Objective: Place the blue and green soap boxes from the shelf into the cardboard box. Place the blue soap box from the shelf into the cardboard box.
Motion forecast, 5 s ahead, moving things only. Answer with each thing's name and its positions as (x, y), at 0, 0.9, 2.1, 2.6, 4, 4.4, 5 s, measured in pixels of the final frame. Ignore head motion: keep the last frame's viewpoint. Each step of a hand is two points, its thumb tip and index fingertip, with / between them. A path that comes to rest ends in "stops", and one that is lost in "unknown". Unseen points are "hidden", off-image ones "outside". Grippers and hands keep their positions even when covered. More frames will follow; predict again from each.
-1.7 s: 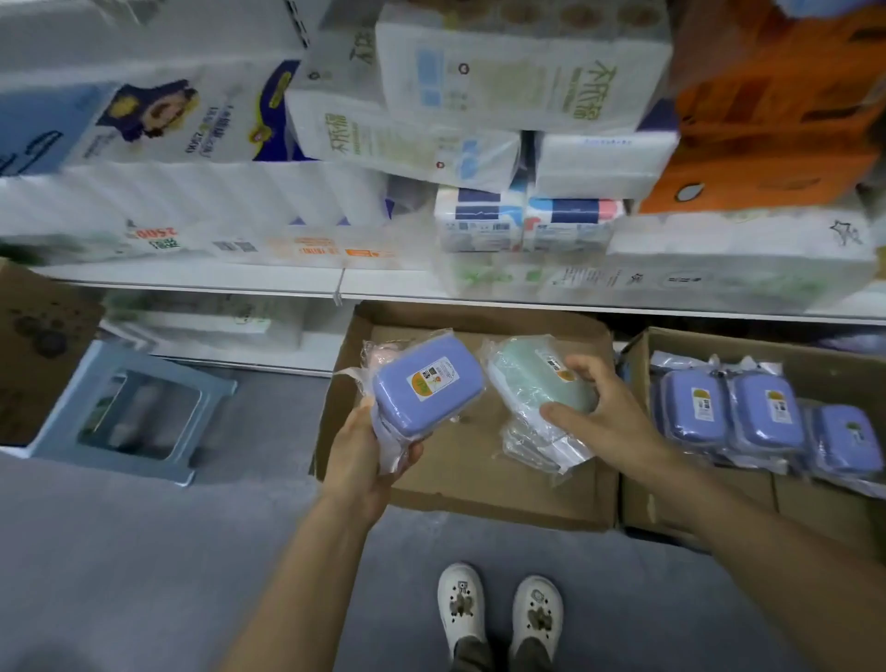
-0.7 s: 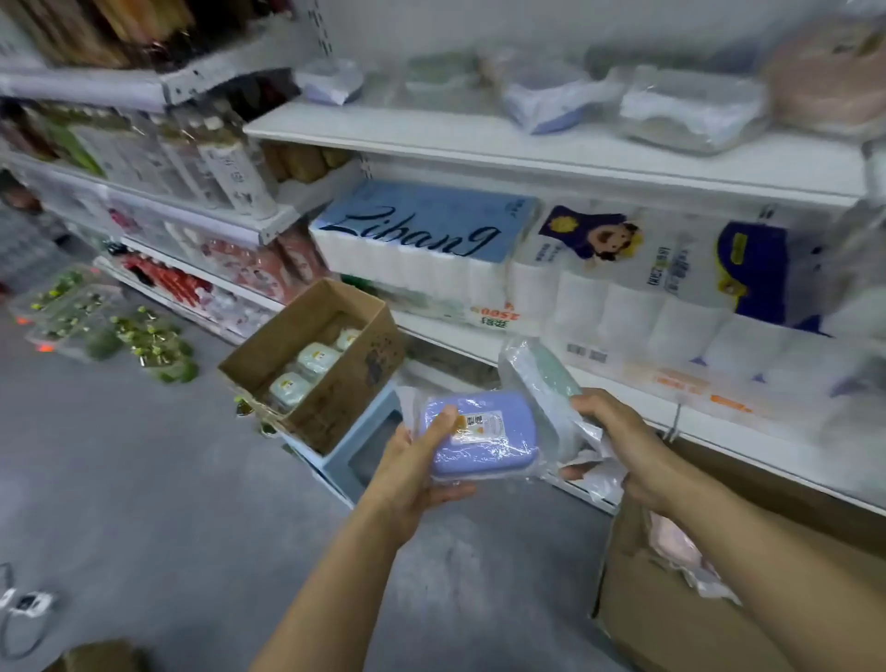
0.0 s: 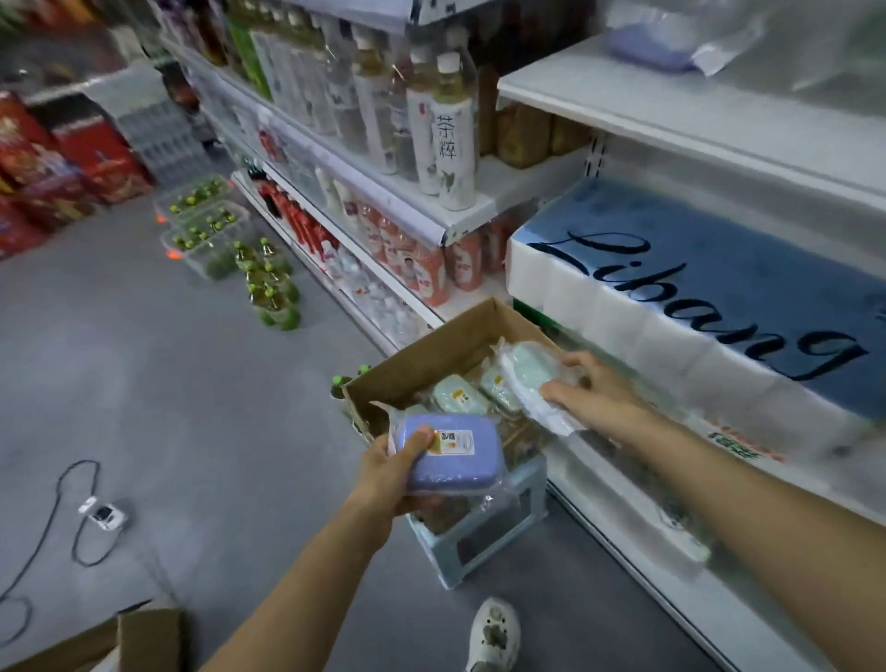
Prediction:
blue soap box: (447, 452) (439, 355) outside hidden hidden hidden hidden
green soap box: (537, 380) hidden (533, 274) hidden hidden hidden hidden
blue soap box: (658, 39) hidden outside outside hidden hidden hidden
left hand: (433, 426)/(420, 433) (425, 337)/(422, 350) outside outside unknown
right hand: (542, 387)/(554, 359) (449, 357)/(457, 314) outside unknown

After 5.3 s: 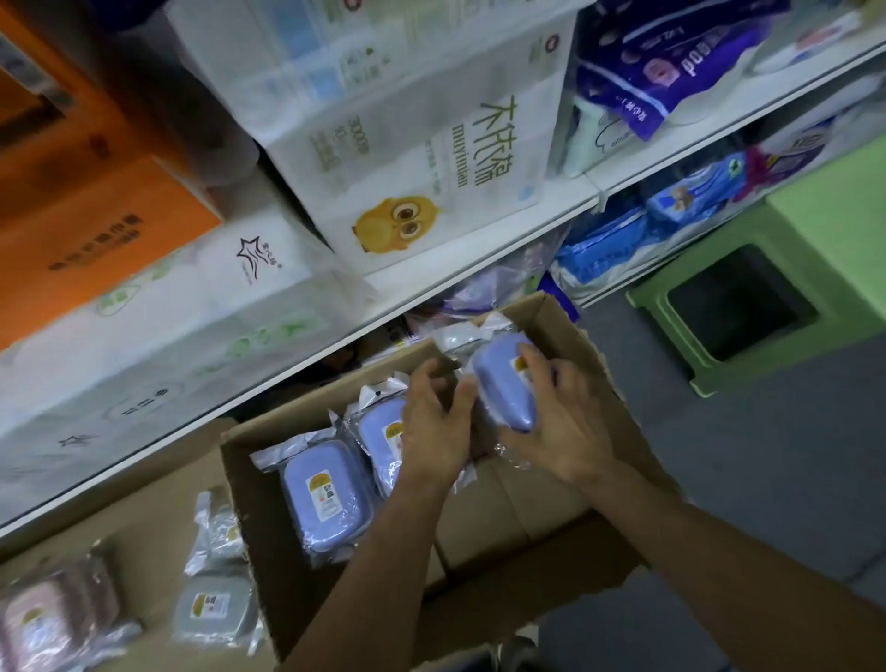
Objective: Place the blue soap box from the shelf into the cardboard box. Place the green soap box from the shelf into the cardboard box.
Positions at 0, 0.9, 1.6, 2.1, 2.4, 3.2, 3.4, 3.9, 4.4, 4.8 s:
blue soap box: (507, 380) (492, 400) stops
gray soap box: hidden hidden hidden hidden hidden hidden hidden outside (85, 659) (228, 542)
green soap box: hidden hidden hidden hidden hidden hidden hidden outside (114, 599) (181, 534)
left hand: (469, 373)/(443, 366) (299, 455)/(233, 359) unknown
right hand: (492, 430)/(524, 344) (383, 435)/(389, 353) unknown

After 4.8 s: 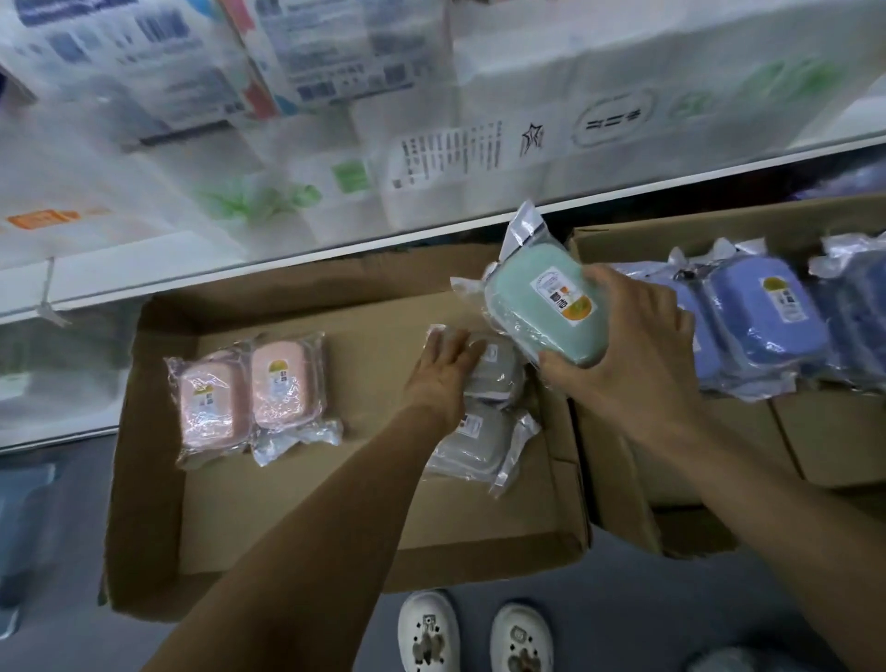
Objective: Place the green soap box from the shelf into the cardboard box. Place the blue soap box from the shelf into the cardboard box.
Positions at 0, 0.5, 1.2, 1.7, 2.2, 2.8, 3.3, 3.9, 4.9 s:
gray soap box: (487, 369) (401, 366) hidden hidden hidden hidden hidden hidden hidden
green soap box: (547, 305) (492, 351) hidden hidden outside outside outside stops
left hand: (458, 396)/(476, 335) (352, 370)/(361, 336) unknown
right hand: (541, 358)/(588, 270) (500, 430)/(535, 268) unknown

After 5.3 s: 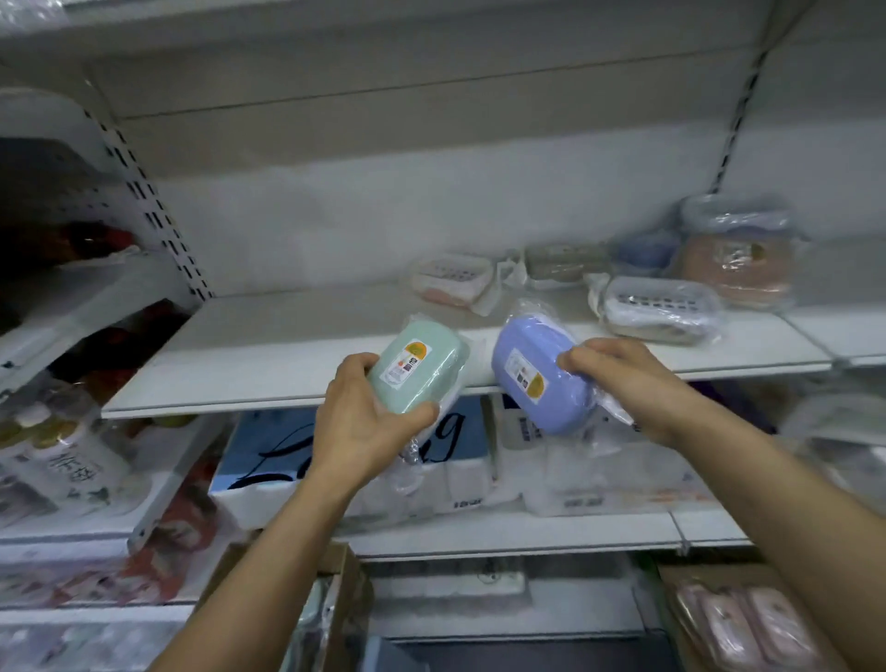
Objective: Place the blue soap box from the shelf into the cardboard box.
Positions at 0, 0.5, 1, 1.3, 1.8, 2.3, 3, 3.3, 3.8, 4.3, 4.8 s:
green soap box: (417, 367) (333, 457) (200, 632) outside outside outside hidden hidden hidden hidden hidden
blue soap box: (541, 371) (481, 471) (333, 539) (316, 557) (358, 551) (493, 461) (513, 262) (511, 250) (549, 229) outside outside
blue soap box: (644, 252) (644, 252) (644, 252) (644, 252) (644, 252) (644, 252) (630, 241) (625, 247) (683, 198) outside outside
left hand: (435, 408)/(385, 363) (356, 505)/(307, 452) (219, 624)/(179, 664) outside (278, 563)/(287, 568) (503, 443)/(472, 434) (538, 252)/(511, 265) (530, 241)/(515, 253) (568, 226)/(544, 225) outside outside
right hand: (556, 361)/(579, 376) (501, 442)/(508, 455) (354, 516)/(345, 534) (331, 534)/(330, 552) (386, 525)/(374, 542) (512, 442)/(498, 446) (631, 257)/(627, 226) (626, 257)/(615, 233) (678, 187)/(704, 158) outside outside

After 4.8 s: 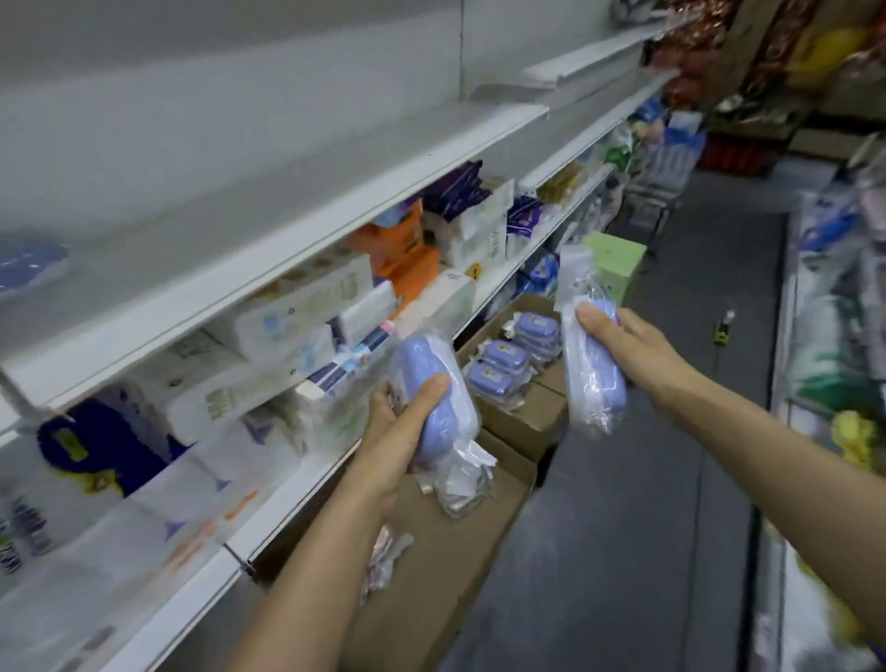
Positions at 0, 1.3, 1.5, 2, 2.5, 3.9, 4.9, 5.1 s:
blue soap box: (432, 396) (485, 352) stops
blue soap box: (592, 360) (505, 332) (509, 327) (533, 295) stops
blue soap box: outside outside outside outside outside outside (482, 286) (489, 328)
blue soap box: (25, 263) (25, 263) (25, 263) (25, 263) (25, 263) (119, 245) (512, 168) (533, 209)
left hand: (451, 373)/(410, 365) (505, 355)/(485, 355) (502, 350)/(477, 353) (489, 252)/(465, 245) (391, 226)/(356, 207) outside (491, 212)/(499, 212) (497, 251)/(500, 258)
right hand: (579, 303)/(576, 329) (513, 344)/(506, 339) (517, 336)/(509, 334) (494, 240)/(477, 234) (407, 189)/(387, 180) (125, 252)/(134, 210) (520, 167)/(515, 177) (540, 209)/(536, 217)

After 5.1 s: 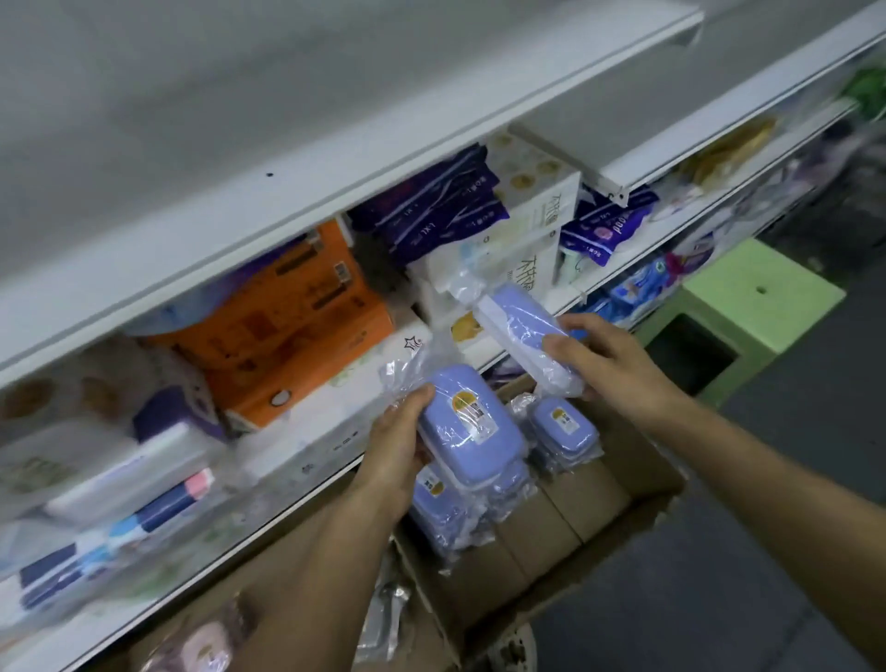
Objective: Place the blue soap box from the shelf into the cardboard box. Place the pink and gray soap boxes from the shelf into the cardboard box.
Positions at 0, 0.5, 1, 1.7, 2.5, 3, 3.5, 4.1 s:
blue soap box: (468, 423) (488, 471) (507, 466) (507, 466) hidden hidden hidden hidden
blue soap box: (526, 333) (564, 399) (567, 412) (563, 480) hidden hidden hidden hidden
left hand: (434, 389)/(446, 395) (485, 428)/(482, 438) (477, 458)/(468, 457) (384, 481)/(374, 440) unknown
right hand: (542, 340)/(545, 332) (560, 418)/(580, 386) (561, 435)/(573, 409) (445, 463)/(447, 420) outside outside unknown

